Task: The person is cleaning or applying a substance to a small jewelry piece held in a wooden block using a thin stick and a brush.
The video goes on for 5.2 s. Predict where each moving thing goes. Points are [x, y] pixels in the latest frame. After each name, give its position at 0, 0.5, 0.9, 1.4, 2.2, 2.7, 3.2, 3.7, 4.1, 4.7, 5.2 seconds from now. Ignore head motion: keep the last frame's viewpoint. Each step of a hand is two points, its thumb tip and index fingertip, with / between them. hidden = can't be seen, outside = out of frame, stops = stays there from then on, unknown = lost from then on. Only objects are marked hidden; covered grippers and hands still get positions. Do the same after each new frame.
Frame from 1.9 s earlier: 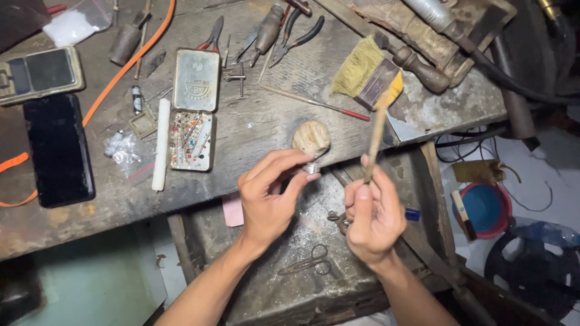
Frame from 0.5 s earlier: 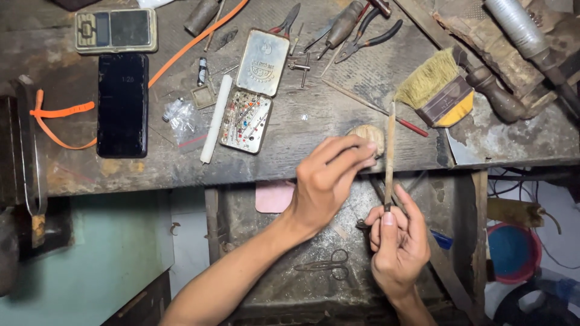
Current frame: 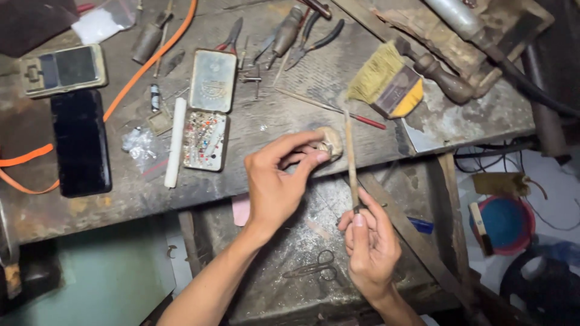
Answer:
long thin metal file: [352, 170] [337, 181] [334, 153] [334, 160] [325, 123] [323, 128] [330, 129] [331, 140] [323, 122] [335, 172] [335, 171]
left hand: [324, 152]/[323, 136] [334, 152]/[323, 146] [335, 158]/[325, 142] [332, 159]/[322, 142] [333, 150]/[323, 144] [334, 152]/[321, 144] [332, 156]/[321, 138] [333, 156]/[321, 137] [334, 154]/[313, 122] [337, 154]/[307, 125] [337, 146]/[305, 129]
right hand: [358, 220]/[365, 191] [343, 234]/[346, 211] [345, 203]/[344, 179] [341, 207]/[340, 185] [335, 177]/[336, 151] [337, 181]/[338, 155] [336, 184]/[335, 161] [337, 195]/[334, 174] [333, 181]/[333, 157] [337, 218]/[339, 197] [338, 220]/[335, 203]

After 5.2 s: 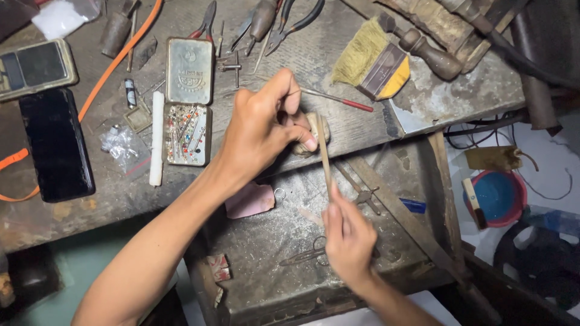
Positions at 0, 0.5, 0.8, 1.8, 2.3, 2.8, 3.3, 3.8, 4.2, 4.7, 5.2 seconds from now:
long thin metal file: [324, 158] [313, 114] [314, 113] [318, 144] [314, 122] [307, 105] [305, 103] [309, 103] [315, 122] [319, 143] [315, 126]
left hand: [324, 133]/[288, 117] [320, 144]/[299, 132] [312, 148]/[305, 132] [320, 135]/[290, 127] [321, 139]/[297, 124] [321, 132]/[292, 121] [320, 129]/[283, 123] [318, 136]/[291, 133] [314, 143]/[313, 135] [316, 141]/[310, 132] [311, 131]/[303, 130]
right hand: [330, 207]/[326, 190] [328, 166]/[322, 142] [329, 164]/[324, 138] [317, 194]/[312, 180] [325, 177]/[319, 158] [323, 166]/[320, 142] [321, 163]/[316, 139] [325, 160]/[316, 138] [329, 175]/[321, 155] [320, 195]/[314, 180] [318, 183]/[317, 162]

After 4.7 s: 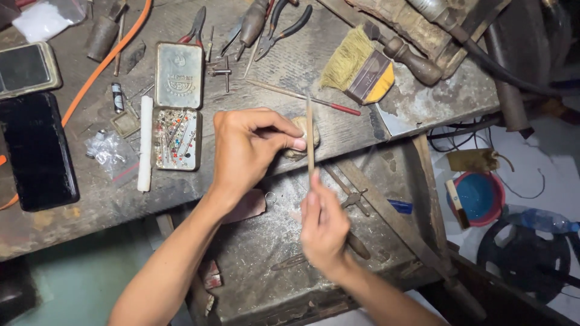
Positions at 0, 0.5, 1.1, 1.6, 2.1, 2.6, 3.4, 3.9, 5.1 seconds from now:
long thin metal file: [310, 144] [306, 127] [294, 100] [299, 103] [301, 110] [305, 118] [299, 119] [298, 112] [310, 174]
left hand: [308, 141]/[302, 133] [303, 132]/[295, 131] [309, 133]/[275, 115] [311, 133]/[271, 112] [308, 131]/[271, 115] [306, 125]/[278, 110] [308, 121]/[286, 100] [315, 128]/[278, 110] [307, 131]/[271, 105]
right hand: [312, 196]/[306, 181] [311, 184]/[309, 162] [311, 160]/[304, 136] [309, 165]/[308, 140] [312, 170]/[310, 146] [312, 178]/[316, 150] [316, 175]/[310, 149] [314, 171]/[308, 144] [311, 225]/[316, 204]

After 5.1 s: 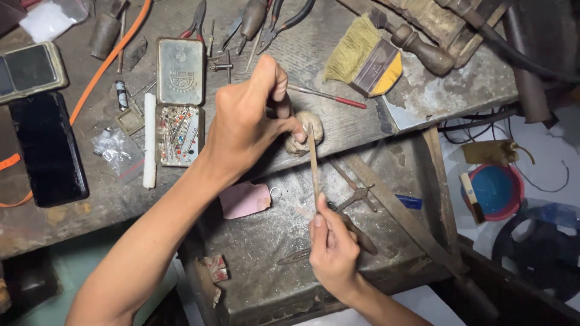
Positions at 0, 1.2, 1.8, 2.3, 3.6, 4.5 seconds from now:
long thin metal file: [314, 169] [297, 94] [307, 125] [332, 74] [343, 96] [341, 97]
small silver ring: hidden hidden [300, 126] [299, 129] [317, 156] [317, 157]
left hand: [310, 126]/[272, 101] [305, 128]/[263, 92] [307, 126]/[261, 98] [302, 132]/[269, 98] [310, 157]/[288, 139] [316, 158]/[315, 150]
right hand: [315, 221]/[320, 200] [309, 155]/[305, 129] [313, 181]/[306, 164] [340, 141]/[330, 119] [332, 151]/[331, 151] [325, 151]/[326, 145]

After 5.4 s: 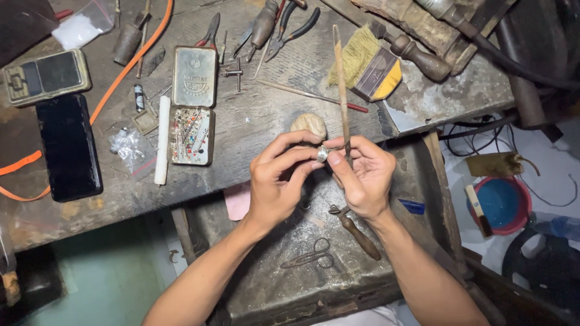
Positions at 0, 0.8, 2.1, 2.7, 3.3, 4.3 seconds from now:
long thin metal file: [343, 100] [336, 110] [332, 112] [337, 111] [338, 114] [345, 107]
left hand: [321, 157]/[322, 155] [324, 163]/[319, 160] [324, 163]/[323, 160] [329, 166]/[324, 157] [327, 165]/[324, 158] [319, 158]/[322, 156]
right hand: [332, 152]/[329, 143] [327, 161]/[326, 146] [325, 158]/[322, 146] [324, 159]/[325, 145] stops

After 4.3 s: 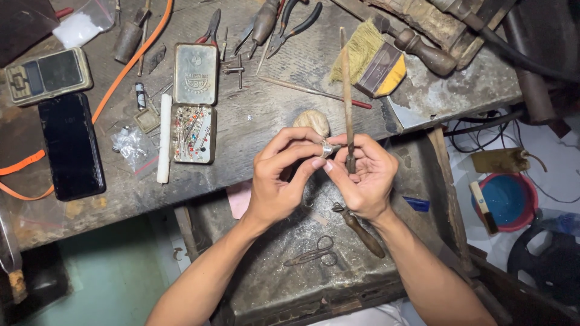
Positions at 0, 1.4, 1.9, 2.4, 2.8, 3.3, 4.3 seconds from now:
long thin metal file: [348, 104] [341, 104] [330, 110] [336, 99] [339, 99] [350, 93] [319, 133]
small silver ring: [326, 149] [320, 148] [317, 151] [311, 141] [313, 136] [314, 135] [310, 130]
left hand: [322, 156]/[325, 154] [316, 152]/[313, 150] [323, 159]/[316, 152] [312, 146]/[308, 143] [314, 140]/[307, 130] [320, 141]/[312, 128] [316, 133]/[306, 125]
right hand: [324, 160]/[330, 140] [333, 153]/[330, 140] [324, 156]/[322, 144] [337, 147]/[326, 137] [341, 148]/[330, 132] [353, 159]/[360, 125] [324, 185]/[319, 168]

